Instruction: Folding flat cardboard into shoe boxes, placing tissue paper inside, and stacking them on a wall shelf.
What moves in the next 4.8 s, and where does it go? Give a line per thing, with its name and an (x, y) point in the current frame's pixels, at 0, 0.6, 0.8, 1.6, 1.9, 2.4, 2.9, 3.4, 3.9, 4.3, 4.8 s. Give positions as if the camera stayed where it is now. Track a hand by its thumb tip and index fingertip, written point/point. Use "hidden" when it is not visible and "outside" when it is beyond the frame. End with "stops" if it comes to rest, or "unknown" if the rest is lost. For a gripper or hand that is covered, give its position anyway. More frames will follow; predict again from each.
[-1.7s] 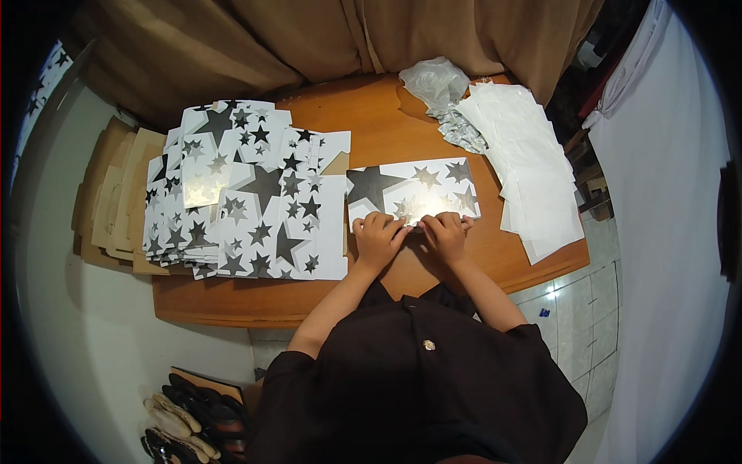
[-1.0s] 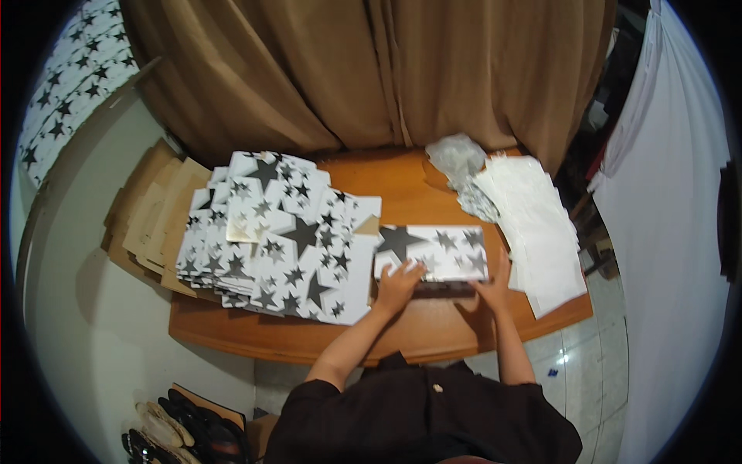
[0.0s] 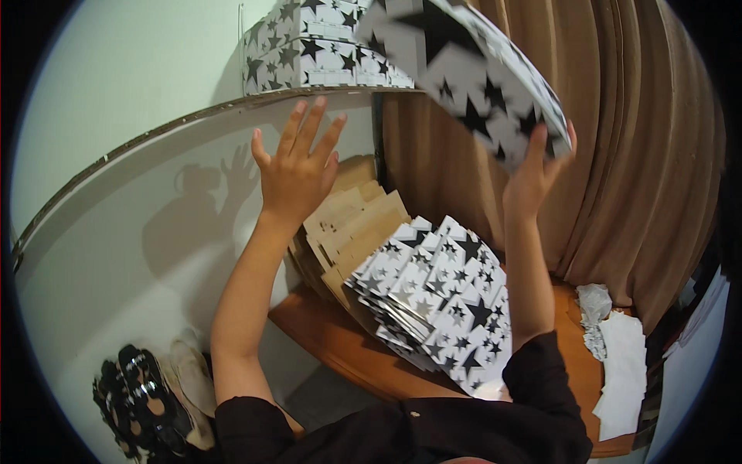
star-patterned shoe box: (470, 79) outside outside outside outside hidden hidden hidden hidden hidden hidden
star-patterned shoe box: (470, 331) (470, 331) (470, 331) (470, 331) (470, 331) (470, 331) (473, 346) (491, 337) (552, 364) (548, 379) (542, 382)
left hand: (329, 157)/(342, 118) (295, 132)/(310, 101) (299, 135)/(309, 107) (293, 133)/(310, 105) (293, 134)/(312, 108) (360, 261)/(367, 236) (427, 373)/(443, 358) (455, 350)/(468, 346) (486, 370)/(481, 357) (490, 390)/(511, 371) (520, 381)/(527, 376)
right hand: (541, 130)/(563, 122) outside outside outside (314, 2)/outside (467, 250)/(470, 239) (438, 396)/(453, 358) (506, 389)/(524, 364) (572, 414)/(572, 413) (599, 433)/(594, 428) (581, 413)/(589, 406)

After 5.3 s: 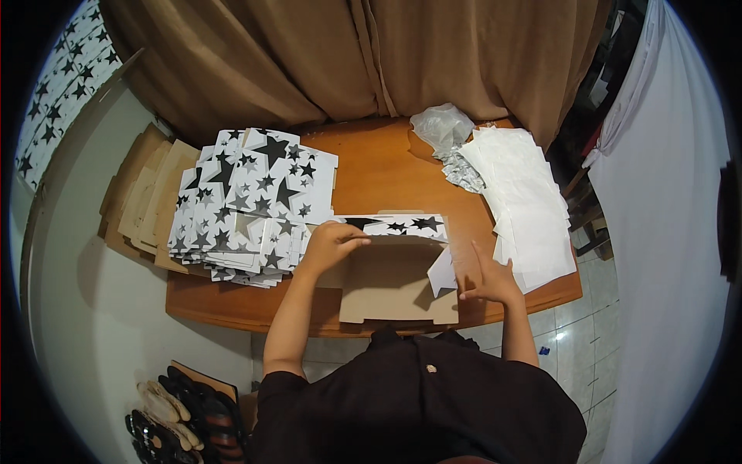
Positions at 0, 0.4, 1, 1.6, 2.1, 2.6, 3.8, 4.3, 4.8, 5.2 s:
star-patterned shoe box: (392, 264) (391, 260) (381, 275) (378, 271) (397, 275) (398, 282) (398, 269) (404, 266) (410, 264) (408, 251)
left hand: (366, 242)/(362, 238) (349, 214)/(353, 214) (317, 247)/(331, 247) (320, 256)/(330, 253) (331, 279)/(339, 272) (337, 255)/(345, 250) (342, 258)/(332, 242) (351, 259)/(360, 253) (382, 301)/(392, 234) (375, 253)/(378, 218)
right hand: (463, 303)/(475, 253) (444, 270)/(459, 239) (467, 259)/(462, 251) (460, 258)/(457, 227) (476, 248)/(459, 235) (459, 249)/(453, 244) (454, 253)/(457, 233) (463, 246)/(467, 236) (467, 245)/(469, 242) (468, 243)/(469, 239)

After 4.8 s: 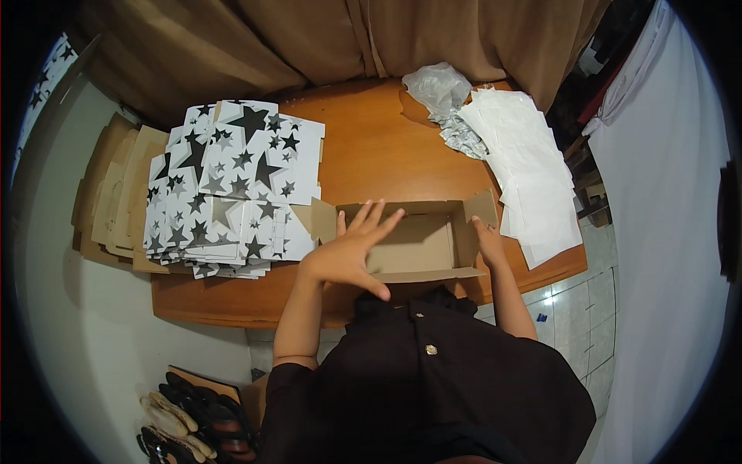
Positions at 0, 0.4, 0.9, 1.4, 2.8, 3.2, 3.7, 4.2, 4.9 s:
star-patterned shoe box: (412, 240) (411, 226) (403, 230) (393, 236) (401, 235) (399, 196) (405, 203) stops
left hand: (390, 290)/(396, 212) (374, 231)/(376, 192) (380, 225)/(372, 198) (311, 233)/(304, 220) (364, 229)/(328, 206) (298, 195)/(319, 196) (357, 240)/(343, 218) (355, 249)/(357, 229) (353, 245)/(358, 234)
right hand: (474, 218)/(475, 213) (475, 215)/(474, 210) (447, 237)/(449, 214) (448, 217)/(449, 204) (440, 214)/(454, 190) (492, 188)/(475, 196) (474, 224)/(471, 217) (471, 234)/(468, 220) (479, 232)/(486, 214)

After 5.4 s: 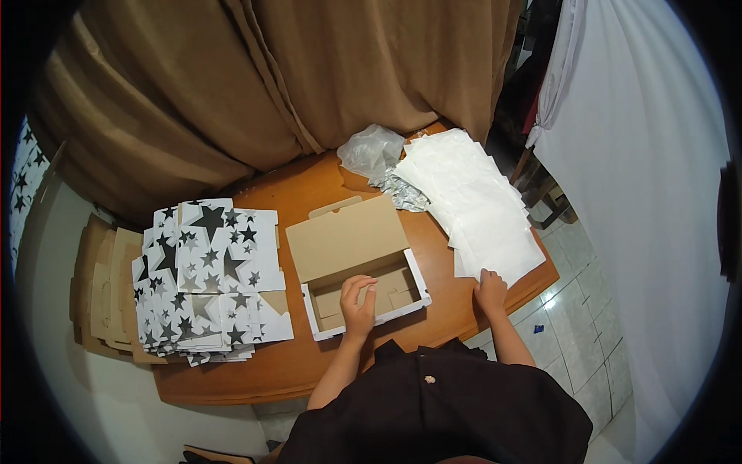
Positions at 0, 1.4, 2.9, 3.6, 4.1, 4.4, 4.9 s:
white tissue paper sheet: (487, 234) (471, 250) (327, 237) (358, 281) (358, 281) (361, 286) (370, 302)
left hand: (371, 288)/(373, 283) (451, 247)/(450, 245) (348, 264)/(320, 228) (339, 304)/(310, 278) (378, 313)/(380, 290) (378, 309)/(382, 298) (380, 296)/(386, 292)
right hand: (481, 286)/(484, 279) (483, 282)/(491, 265) (381, 318)/(374, 269) (417, 297)/(422, 275) (417, 301)/(418, 287) (422, 259)/(424, 245) (406, 213)/(404, 205)

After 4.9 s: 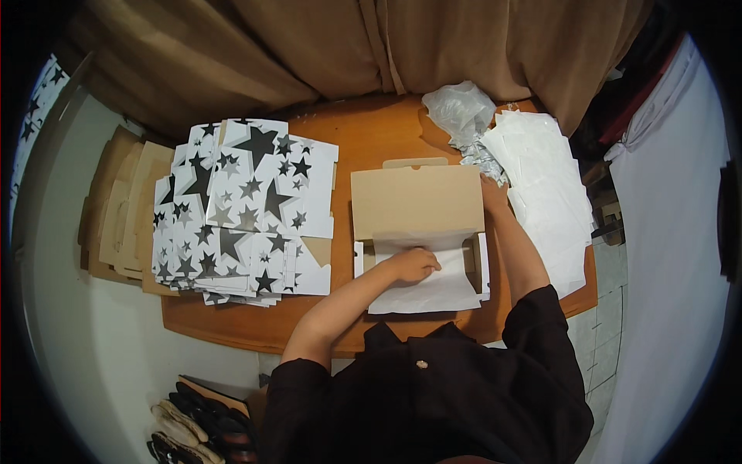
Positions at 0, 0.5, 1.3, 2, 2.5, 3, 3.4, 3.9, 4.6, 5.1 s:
star-patterned shoe box: (419, 232) (419, 232) (419, 232) (419, 232) (419, 232) (419, 232) (419, 232) (424, 250) (421, 264) (419, 257)
small silica gel packet: hidden (496, 187) (500, 243) (472, 257) hidden hidden hidden hidden hidden hidden
left hand: (433, 271)/(439, 267) (437, 284)/(448, 279) (407, 268)/(408, 265) (402, 250)/(407, 246) (403, 288)/(406, 279) (389, 277)/(407, 263) (377, 257)/(389, 233) (408, 313)/(405, 297) (401, 303)/(387, 294) (386, 293)/(381, 280)
right hand: (478, 188)/(478, 178) (497, 188)/(496, 185) (509, 242)/(503, 237) (479, 259)/(477, 252) (439, 265)/(442, 252) (450, 250)/(452, 232) (477, 219)/(497, 200) (494, 224)/(503, 207) (459, 292)/(490, 265) (454, 297)/(468, 282)

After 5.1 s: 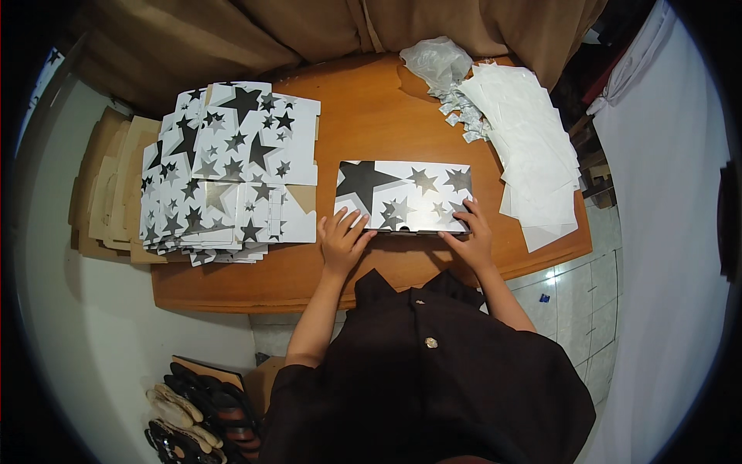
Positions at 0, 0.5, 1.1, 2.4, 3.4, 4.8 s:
star-patterned shoe box: (405, 197) (400, 188) (401, 188) (402, 188) (401, 182) (81, 59)
left hand: (373, 234)/(366, 219) (371, 229)/(371, 216) (394, 236)/(397, 229) (392, 236)/(398, 226) (393, 218)/(396, 210) (157, 318)/(133, 314)
right hand: (443, 234)/(456, 217) (437, 222)/(445, 197) (417, 239)/(414, 230) (416, 233)/(410, 225) (428, 221)/(425, 198) (207, 68)/outside

